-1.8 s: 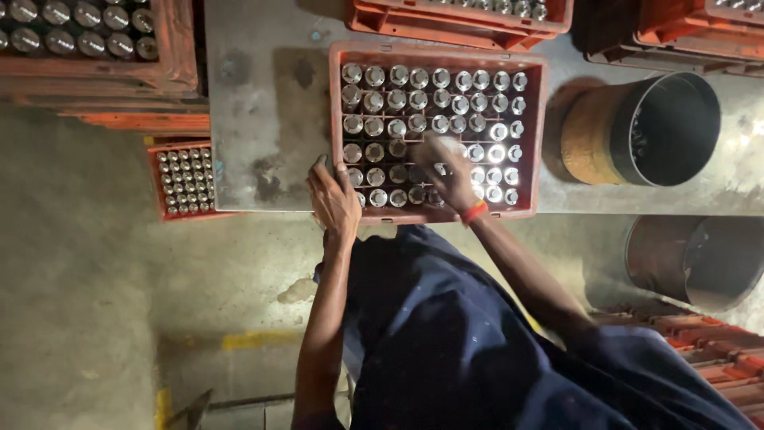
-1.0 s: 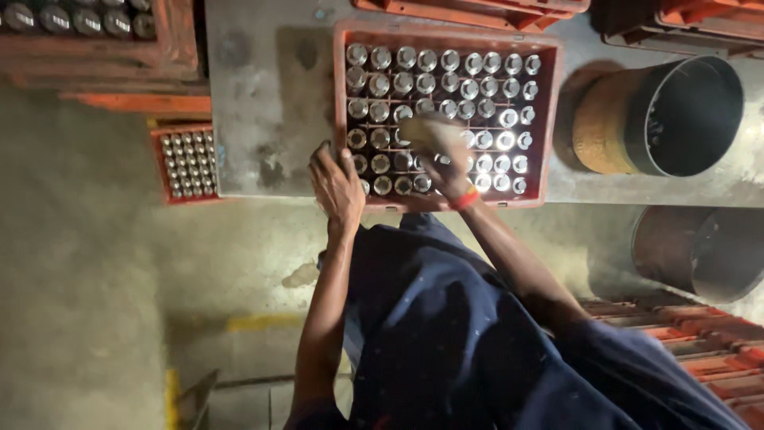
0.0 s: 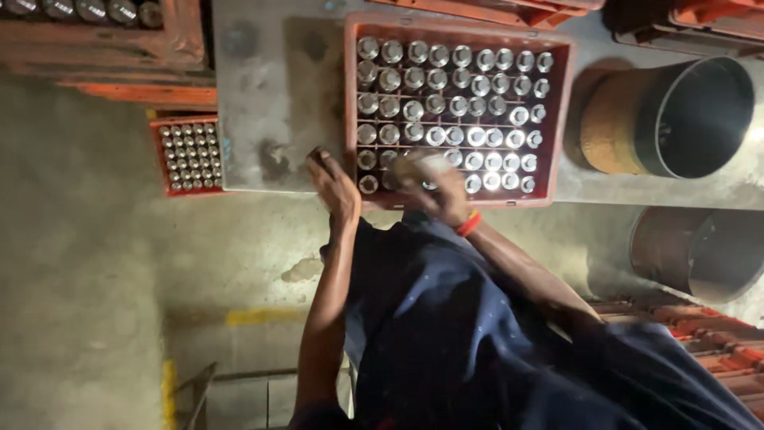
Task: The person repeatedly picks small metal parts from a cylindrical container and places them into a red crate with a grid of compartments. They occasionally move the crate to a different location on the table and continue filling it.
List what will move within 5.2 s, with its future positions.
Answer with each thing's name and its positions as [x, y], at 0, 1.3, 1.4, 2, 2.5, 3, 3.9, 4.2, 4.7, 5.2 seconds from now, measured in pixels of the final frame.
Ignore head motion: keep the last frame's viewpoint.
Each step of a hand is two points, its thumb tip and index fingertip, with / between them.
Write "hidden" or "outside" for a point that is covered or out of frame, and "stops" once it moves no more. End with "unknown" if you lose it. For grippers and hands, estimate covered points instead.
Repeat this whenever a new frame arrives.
off-white plastic cylinder tool: [418, 170] [411, 163] [414, 143] [420, 100] [429, 89] [419, 75] [384, 63] [394, 48] [379, 59] [416, 16]
left hand: [326, 153]/[324, 149] [329, 153]/[331, 149] [330, 154]/[330, 149] [345, 150]/[316, 138] [343, 153]/[312, 138] [342, 152]/[313, 137] [339, 153]/[314, 139] stops
right hand: [406, 184]/[407, 167] [406, 181]/[404, 151] [407, 156]/[416, 135] [419, 111]/[433, 86] [417, 96]/[431, 64] [408, 87]/[415, 46] [378, 83]/[370, 44] [386, 61]/[392, 23] [373, 56]/[375, 15] [397, 23]/outside

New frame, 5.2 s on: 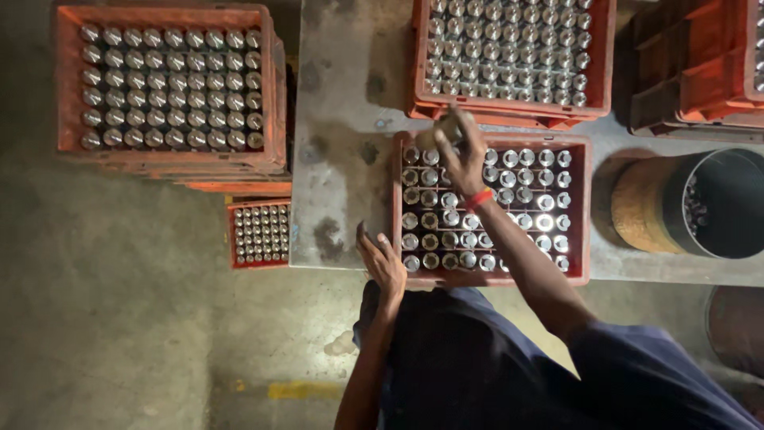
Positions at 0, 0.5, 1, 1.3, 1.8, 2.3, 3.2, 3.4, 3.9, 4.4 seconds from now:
red crate with red grid dividers and metal parts: [491, 209] [491, 209] [491, 209] [491, 209] [470, 205] [465, 207] [422, 207] [417, 208] [414, 212] [422, 212]
off-white plastic cylinder tool: [449, 128] [466, 215] [414, 185] [479, 271] [556, 226] [508, 147] [551, 251] [671, 187] [688, 191] [688, 191]
left hand: [381, 233]/[361, 223] [376, 234]/[359, 223] [371, 233]/[357, 223] [372, 233]/[358, 224] [379, 188]/[361, 196] [378, 176]/[363, 192] [350, 185]/[339, 191] [343, 179]/[326, 199] [339, 183]/[329, 211] [350, 188]/[318, 186]
right hand: [434, 133]/[444, 107] [461, 228]/[467, 201] [402, 204]/[401, 177] [473, 284]/[465, 264] [541, 237]/[550, 210] [487, 158]/[503, 126] [535, 252]/[554, 231] [651, 191]/[686, 178] [611, 231]/[625, 217] [561, 219]/[572, 203]

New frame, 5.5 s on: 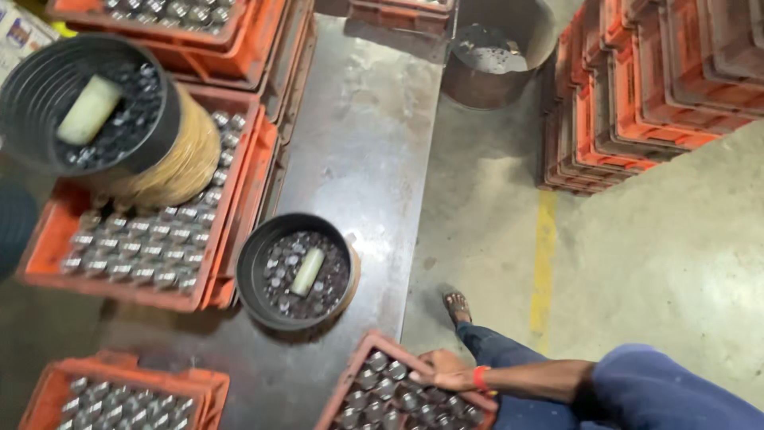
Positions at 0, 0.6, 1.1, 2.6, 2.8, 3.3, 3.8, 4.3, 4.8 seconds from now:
red crate with red grid dividers and metal parts: [400, 412] [475, 277] [526, 199] outside outside outside outside outside outside
left hand: [301, 394]/[304, 407] [400, 287]/[389, 290] [466, 162]/[445, 166] [372, 7]/[365, 50] outside/[362, 35] [391, 34]/[375, 67] [408, 56]/[391, 85] [382, 24]/[368, 48] outside/[365, 27]
right hand: [413, 380]/[418, 369] [529, 230]/[528, 237] [604, 194]/[594, 214] [507, 86]/[505, 83] [498, 20]/[494, 18] outside outside outside outside

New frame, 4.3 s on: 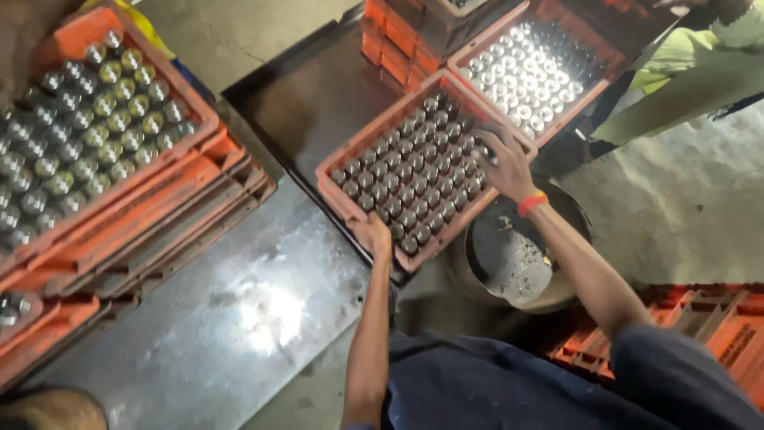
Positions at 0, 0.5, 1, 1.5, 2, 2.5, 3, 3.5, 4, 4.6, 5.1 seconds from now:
left hand: [368, 206]/[345, 214] [374, 190]/[346, 200] [357, 188]/[346, 207] [361, 196]/[344, 209] [360, 195]/[342, 213] [363, 211]/[349, 224] [357, 179]/[344, 197] [327, 298]/[323, 299] [343, 145]/[332, 148] [339, 178]/[324, 164] [320, 187]/[304, 179]
right hand: [475, 153]/[476, 133] [430, 229]/[432, 217] [411, 225]/[421, 229] [413, 224]/[419, 225] [416, 235]/[420, 231] [424, 248]/[430, 245] [413, 226]/[417, 219] [438, 271]/[445, 260] [429, 220]/[464, 220] [431, 242]/[455, 239] [435, 231]/[471, 232]

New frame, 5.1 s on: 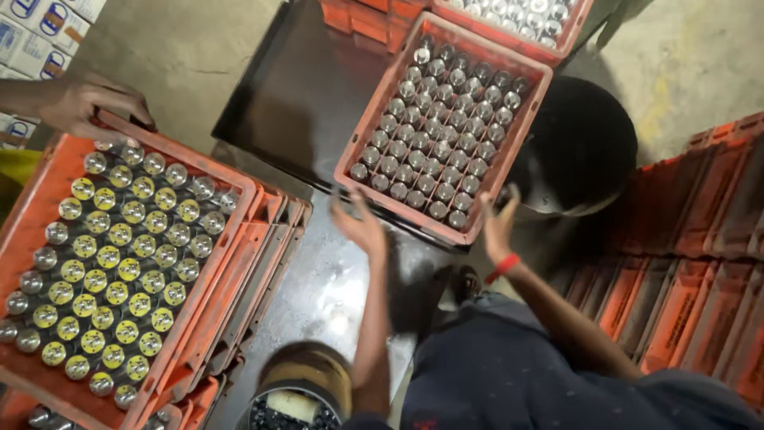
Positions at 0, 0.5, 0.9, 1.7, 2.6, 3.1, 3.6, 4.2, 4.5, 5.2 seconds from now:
red crate with red grid dividers and metal parts: [443, 128] [444, 122] [444, 112] [426, 101] hidden hidden hidden hidden hidden hidden
left hand: [355, 189]/[334, 186] [482, 203]/[460, 182] [481, 187]/[455, 165] outside outside outside outside outside outside outside
right hand: [482, 184]/[516, 170] [498, 125]/[535, 103] [506, 116]/[538, 103] [501, 350]/[496, 346] outside outside outside outside outside outside

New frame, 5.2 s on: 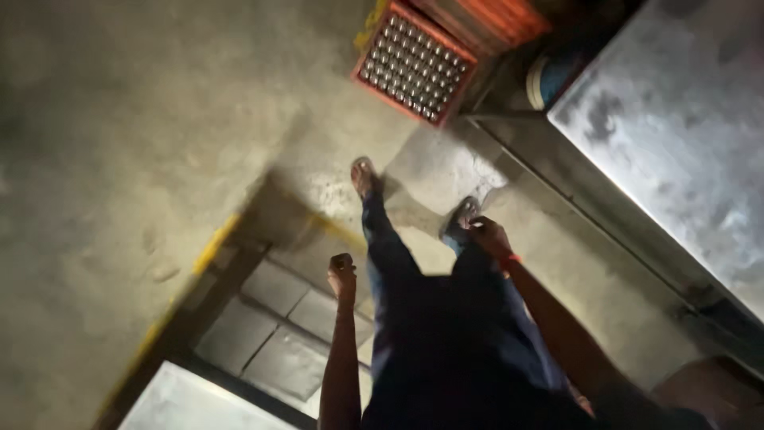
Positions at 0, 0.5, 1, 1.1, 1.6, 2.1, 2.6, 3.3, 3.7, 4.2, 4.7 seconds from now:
red crate with grey dividers and metal parts: [414, 66] [414, 66] [437, 100] [438, 103] [401, 123] [413, 152] [402, 199] [535, 211] [655, 206] [691, 199] [553, 142]
left hand: [343, 238]/[348, 240] [405, 209]/[406, 208] [413, 186]/[415, 186] [416, 187]/[417, 187] [391, 194]/[389, 191] [404, 138]/[391, 132] [345, 201]/[338, 213] [450, 172]/[434, 159] [602, 130]/[559, 139] [650, 123]/[613, 125] [602, 74]/[560, 77]
right hand: [459, 218]/[457, 213] [439, 179]/[445, 172] [479, 106]/[484, 104] [476, 105]/[480, 103] [413, 178]/[416, 176] [440, 213]/[441, 212] [453, 246]/[451, 243] [647, 216]/[624, 224] [748, 235]/[716, 248] outside/[734, 255] outside

